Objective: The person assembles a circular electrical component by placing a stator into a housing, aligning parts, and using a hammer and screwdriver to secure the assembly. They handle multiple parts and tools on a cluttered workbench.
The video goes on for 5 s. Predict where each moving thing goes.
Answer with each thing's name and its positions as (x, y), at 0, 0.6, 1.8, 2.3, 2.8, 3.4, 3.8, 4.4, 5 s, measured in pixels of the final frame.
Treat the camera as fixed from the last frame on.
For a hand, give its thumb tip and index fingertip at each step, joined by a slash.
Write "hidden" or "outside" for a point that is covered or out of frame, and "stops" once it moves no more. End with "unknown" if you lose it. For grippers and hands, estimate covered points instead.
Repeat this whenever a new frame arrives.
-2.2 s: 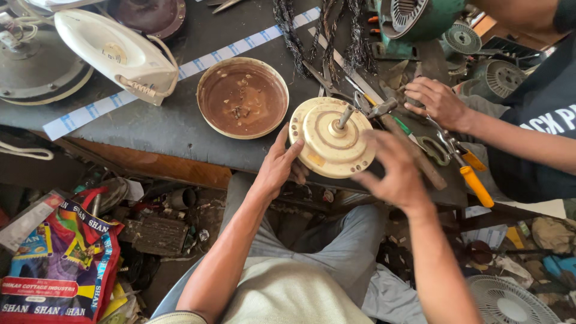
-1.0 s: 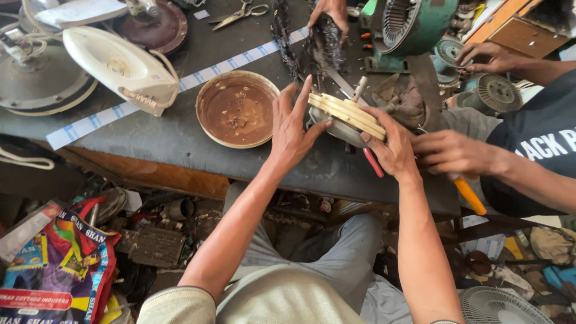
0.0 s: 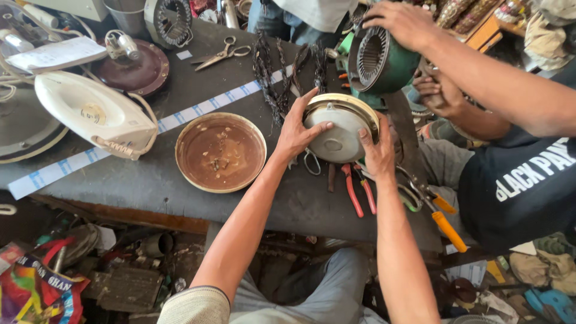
cream round fan motor housing with shaft and grey cover: (340, 129) (339, 119) (346, 135) (348, 142) (350, 141) (353, 143) (357, 142) (354, 163) (354, 159)
left hand: (332, 126)/(315, 87) (330, 118)/(315, 95) (343, 105)/(335, 102) (341, 110)/(338, 86) (337, 109)/(335, 83) (345, 109)/(340, 89) (341, 108)/(332, 72) (342, 129)/(335, 93) (340, 119)/(341, 89)
right hand: (361, 129)/(368, 113) (370, 122)/(372, 104) (364, 174)/(373, 132) (374, 179)/(375, 147) (376, 173)/(387, 142) (373, 174)/(388, 148) (373, 173)/(389, 153) (358, 201)/(382, 185) (361, 196)/(381, 185)

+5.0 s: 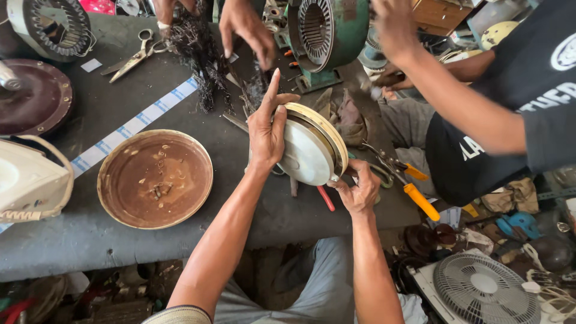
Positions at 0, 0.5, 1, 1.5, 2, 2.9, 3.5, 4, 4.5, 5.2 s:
cream round fan motor housing with shaft and grey cover: (310, 144) (314, 148) (312, 149) (321, 150) (320, 152) (321, 154) (328, 155) (329, 153) (332, 156) (329, 159)
left hand: (282, 105)/(274, 70) (286, 112)/(264, 79) (288, 115)/(266, 83) (294, 111)/(273, 78) (294, 112)/(273, 79) (296, 120)/(274, 86) (334, 173)/(294, 94) (334, 168)/(294, 88) (339, 169)/(300, 91) (334, 177)/(292, 97)
right hand: (326, 180)/(345, 162) (330, 185)/(352, 150) (325, 186)/(346, 167) (333, 184)/(346, 168) (335, 184)/(347, 173) (323, 171)/(347, 144) (337, 172)/(352, 144) (334, 177)/(359, 139) (338, 180)/(364, 140) (341, 194)/(362, 160)

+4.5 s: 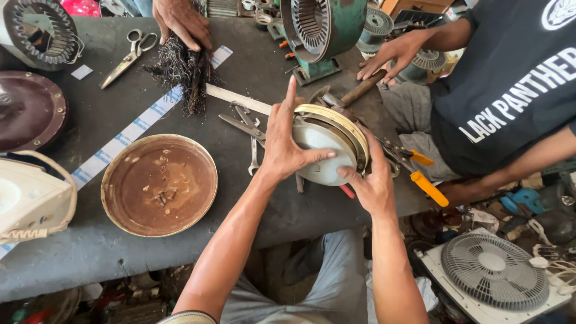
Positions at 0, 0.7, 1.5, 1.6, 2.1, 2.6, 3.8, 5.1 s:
cream round fan motor housing with shaft and grey cover: (328, 145) (325, 148) (262, 187) (264, 185) (269, 176) (278, 152) (267, 133) (265, 130)
hammer with wooden handle: (360, 90) (360, 90) (360, 90) (360, 90) (360, 90) (360, 90) (387, 85) (309, 166)
left hand: (336, 158)/(288, 79) (331, 167)/(280, 87) (280, 219)/(251, 179) (279, 215)/(250, 174) (282, 197)/(244, 149) (300, 135)/(268, 102) (274, 81)/(259, 90) (262, 74)/(253, 79)
right hand: (336, 170)/(360, 125) (341, 183)/(361, 146) (281, 215)/(281, 187) (281, 211)/(281, 182) (293, 191)/(289, 152) (296, 166)/(305, 110) (386, 99)/(397, 81) (306, 184)/(316, 153)

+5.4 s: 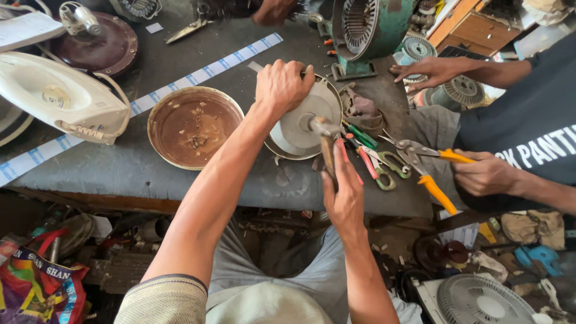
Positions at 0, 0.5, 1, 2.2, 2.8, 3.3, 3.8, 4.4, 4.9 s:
cream round fan motor housing with shaft and grey cover: (301, 118) (299, 119) (300, 118) (301, 118) (302, 121) (315, 134) (317, 141) (319, 162) (299, 201)
hammer with wooden handle: (329, 157) (322, 152) (323, 162) (333, 151) (329, 155) (375, 188) (365, 178) (381, 206) (355, 210)
left hand: (311, 68)/(300, 77) (309, 69)/(298, 73) (308, 70)/(298, 73) (320, 81)/(305, 75) (319, 85)/(305, 78) (331, 129)/(322, 86) (332, 150)/(326, 103) (319, 186)/(327, 129) (304, 235)/(319, 224)
right hand: (324, 171)/(337, 142) (321, 168)/(334, 139) (320, 178)/(330, 149) (328, 169)/(344, 143) (328, 171)/(346, 144) (373, 189)/(392, 164) (373, 179)/(381, 152) (381, 208)/(397, 179) (340, 215)/(370, 188)

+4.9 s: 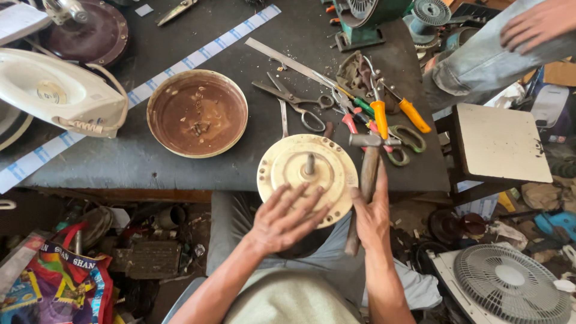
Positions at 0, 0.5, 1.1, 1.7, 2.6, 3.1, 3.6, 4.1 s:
cream round fan motor housing with shaft and grey cover: (307, 180) (302, 155) (303, 152) (304, 152) (304, 154) (304, 153) stops
hammer with wooden handle: (365, 184) (372, 153) (367, 170) (335, 163) (326, 153) (379, 118) (372, 127) (364, 143)
left hand: (314, 214)/(329, 202) (316, 193)/(330, 173) (315, 189)/(327, 175) (315, 191)/(329, 177) (316, 192)/(329, 175) (316, 189)/(328, 172) (315, 187)/(328, 171) (315, 187)/(324, 157)
right hand: (350, 191)/(380, 162) (366, 163)/(380, 133) (364, 187)/(365, 152) (350, 187)/(338, 150) (345, 179)/(333, 138) (375, 145)/(379, 103) (372, 145)/(374, 112) (351, 173)/(352, 139)

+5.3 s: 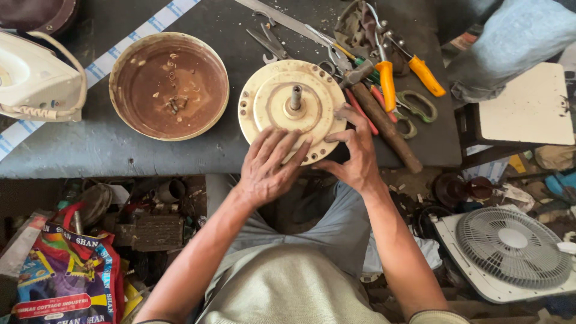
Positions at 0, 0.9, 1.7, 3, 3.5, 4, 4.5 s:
cream round fan motor housing with shaft and grey cover: (292, 112) (296, 123) (300, 115) (287, 122) (287, 119) (288, 116) (286, 108)
left hand: (298, 163)/(310, 139) (314, 177)/(294, 141) (309, 179)/(294, 137) (308, 173)/(280, 126) (307, 172)/(284, 124) (306, 169)/(282, 120) (308, 159)/(283, 108)
right hand: (311, 164)/(330, 134) (321, 171)/(333, 154) (233, 131)/(218, 111) (312, 167)/(312, 161) (310, 165)/(308, 161) (312, 166)/(307, 160) (317, 159)/(308, 148)

